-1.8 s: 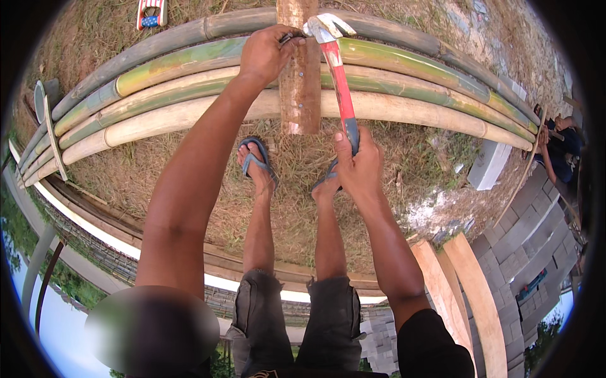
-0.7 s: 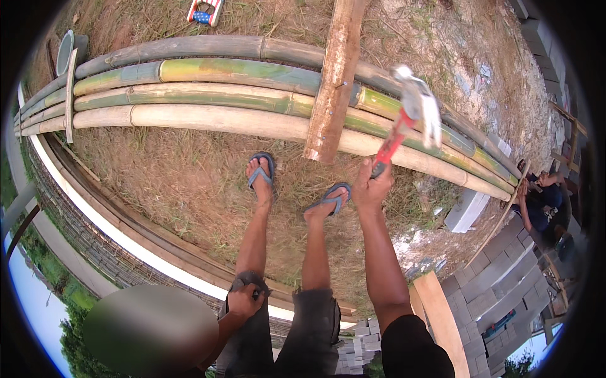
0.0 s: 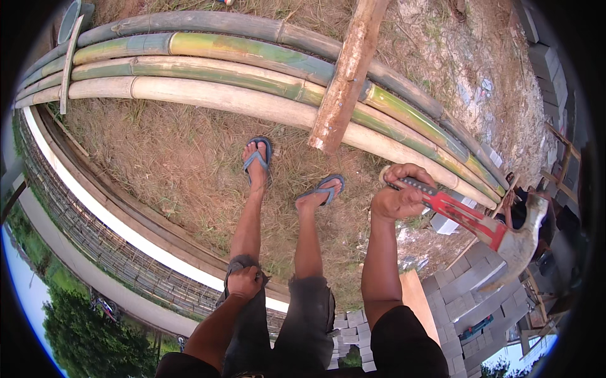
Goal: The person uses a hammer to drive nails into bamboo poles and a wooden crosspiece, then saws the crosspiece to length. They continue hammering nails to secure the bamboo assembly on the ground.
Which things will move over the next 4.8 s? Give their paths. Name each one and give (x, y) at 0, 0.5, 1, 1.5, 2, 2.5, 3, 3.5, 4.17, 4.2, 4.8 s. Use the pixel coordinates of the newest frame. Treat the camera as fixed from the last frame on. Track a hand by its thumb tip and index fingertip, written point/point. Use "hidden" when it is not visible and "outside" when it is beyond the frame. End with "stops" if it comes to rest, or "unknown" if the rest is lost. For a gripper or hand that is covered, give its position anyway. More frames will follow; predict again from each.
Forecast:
red-handled claw hammer: (473, 219) (352, 104) (352, 118) (392, 165) (360, 115) (352, 128) (358, 221) (338, 143) (325, 165) (322, 165) (379, 152)
handful of nails: (259, 276) (260, 274) (244, 272) (213, 267) hidden hidden hidden hidden hidden hidden (336, 40)
left hand: (259, 275)/(256, 274) (262, 275)/(258, 275) (263, 271)/(259, 270) (226, 267)/(227, 264) (249, 236)/(246, 235) (250, 243)/(249, 239) (248, 241)/(246, 238) (245, 236)/(241, 234) (242, 242)/(239, 236) (242, 239)/(240, 235) (352, 29)/(353, 35)
right hand: (399, 176)/(395, 162) (349, 146)/(356, 149) (354, 149)/(358, 153) (376, 159)/(374, 154) (361, 147)/(364, 149) (360, 148)/(363, 147) (363, 186)/(366, 176) (347, 171)/(356, 172) (333, 195)/(343, 192) (333, 194)/(343, 191) (366, 178)/(361, 182)

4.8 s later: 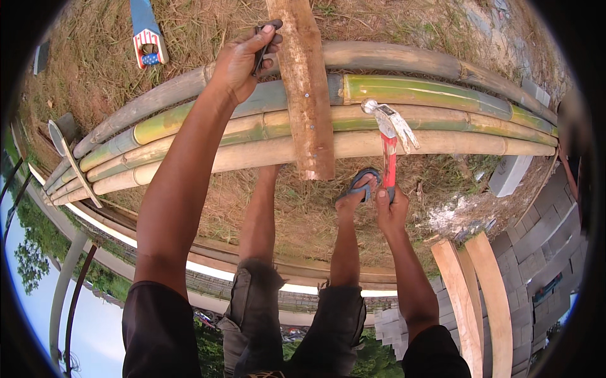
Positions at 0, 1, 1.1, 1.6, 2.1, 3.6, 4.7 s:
red-handled claw hammer: (389, 149) (422, 61) (420, 54) (430, 67) (407, 62) (332, 99) (327, 97)
handful of nails: (259, 55) (249, 85) (249, 89) (257, 88) (241, 66) (265, 55) (256, 56)
left hand: (266, 30)/(277, 32) (251, 75)/(255, 74) (252, 79)/(256, 77) (262, 81)/(269, 74) (262, 61)/(262, 59) (279, 56)/(283, 49) (272, 53)/(276, 46)
right hand: (377, 189)/(378, 191) (425, 95)/(435, 114) (422, 96)/(431, 119) (434, 88)/(445, 103) (420, 104)/(429, 118) (348, 166)/(365, 155) (345, 161)/(361, 152)

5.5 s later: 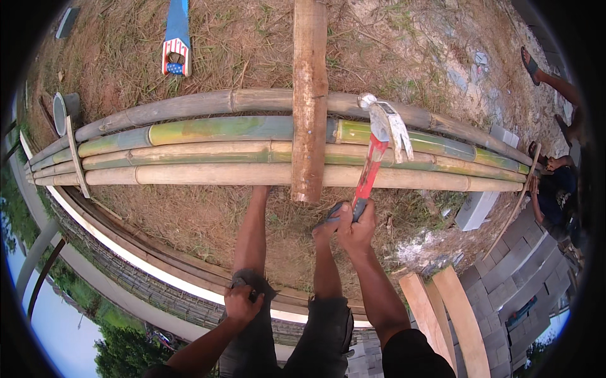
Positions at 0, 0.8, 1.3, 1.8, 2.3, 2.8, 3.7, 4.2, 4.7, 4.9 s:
red-handled claw hammer: (374, 159) (335, 142) (359, 140) (427, 181) (330, 129) (352, 118) (369, 136) (354, 129) (347, 138) (347, 134)
handful of nails: (254, 295) (282, 288) (282, 287) (281, 286) (278, 287) (276, 289) (286, 113) (290, 95) stops
left hand: (261, 292)/(253, 292) (281, 287)/(275, 283) (283, 286)/(278, 284) (282, 286)/(277, 283) (280, 287)/(275, 284) (275, 287)/(271, 283) (278, 97)/(291, 96) (287, 82)/(294, 83) stops
right hand: (344, 206)/(354, 199) (332, 186)/(337, 184) (346, 197)/(352, 191) (351, 184)/(358, 174) (336, 170)/(345, 166) (341, 163)/(349, 161) (359, 172)/(364, 183) (344, 170)/(351, 177) (343, 177)/(353, 178) (344, 179)/(354, 178)

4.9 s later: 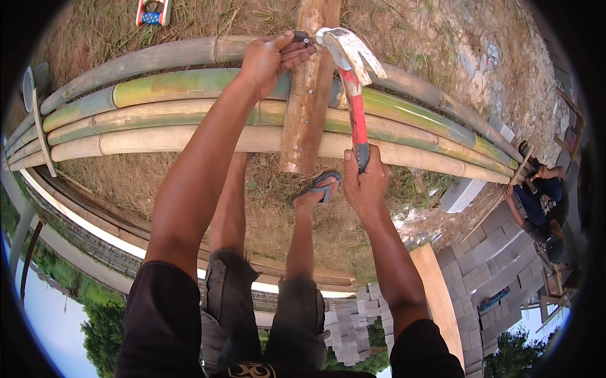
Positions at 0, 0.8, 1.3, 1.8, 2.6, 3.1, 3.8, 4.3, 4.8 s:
red-handled claw hammer: (355, 99) (349, 94) (344, 91) (545, 241) (376, 132) (404, 111) (348, 79) (366, 105) (352, 161)
handful of nails: (292, 45) (289, 47) (255, 91) hidden hidden hidden (273, 183) (278, 169) (288, 153)
left hand: (289, 30)/(299, 38) (288, 32)/(298, 40) (255, 90)/(266, 91) (235, 285)/(248, 284) (300, 236)/(305, 234) (302, 234)/(306, 231) (276, 183)/(278, 177) (281, 167)/(280, 159) (288, 156)/(289, 145)
right hand: (347, 151)/(358, 151) (344, 148)/(354, 149) (347, 151)/(358, 158) (463, 228)/(446, 187) (364, 174)/(376, 171) (379, 159)/(379, 159) (349, 127)/(359, 129) (359, 157)/(369, 157) (346, 210)/(355, 206)

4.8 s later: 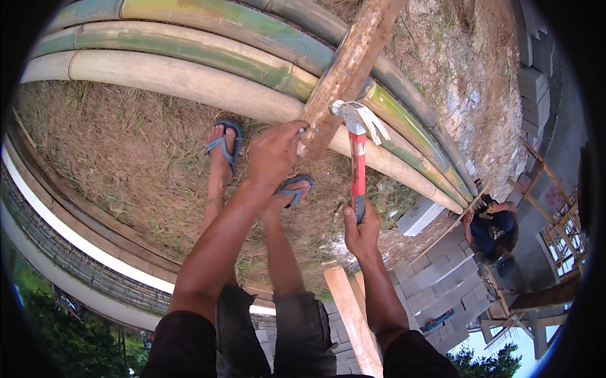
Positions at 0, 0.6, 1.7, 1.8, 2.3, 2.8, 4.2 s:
red-handled claw hammer: (358, 159) (348, 186) (441, 301) (384, 253) (329, 190) (330, 196) hidden
left hand: (297, 136)/(303, 124) (280, 152)/(280, 130) (244, 289)/(231, 265) (243, 289)/(231, 266) (241, 287)/(229, 266) (239, 287)/(227, 266) (60, 290)/(63, 282)
right hand: (345, 209)/(352, 207) (346, 224)/(351, 221) (369, 259)/(367, 243) (336, 227)/(342, 222) (318, 217)/(328, 213) (317, 221)/(322, 218) unknown

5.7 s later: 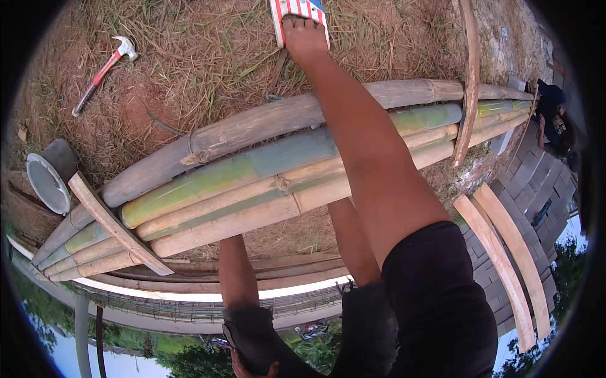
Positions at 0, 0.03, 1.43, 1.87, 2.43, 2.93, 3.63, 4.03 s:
hand saw with stars-and-stripes handle: (298, 13) (302, 10) (528, 160) (441, 112) (430, 75) (445, 94) (470, 97) (462, 109)
right hand: (299, 48)/(298, 29) (296, 44)/(293, 27) (523, 171)/(510, 171) (422, 115)/(435, 134) (415, 75)/(438, 101) (444, 111)/(450, 125) (465, 98)/(467, 110) (458, 110)/(459, 120)

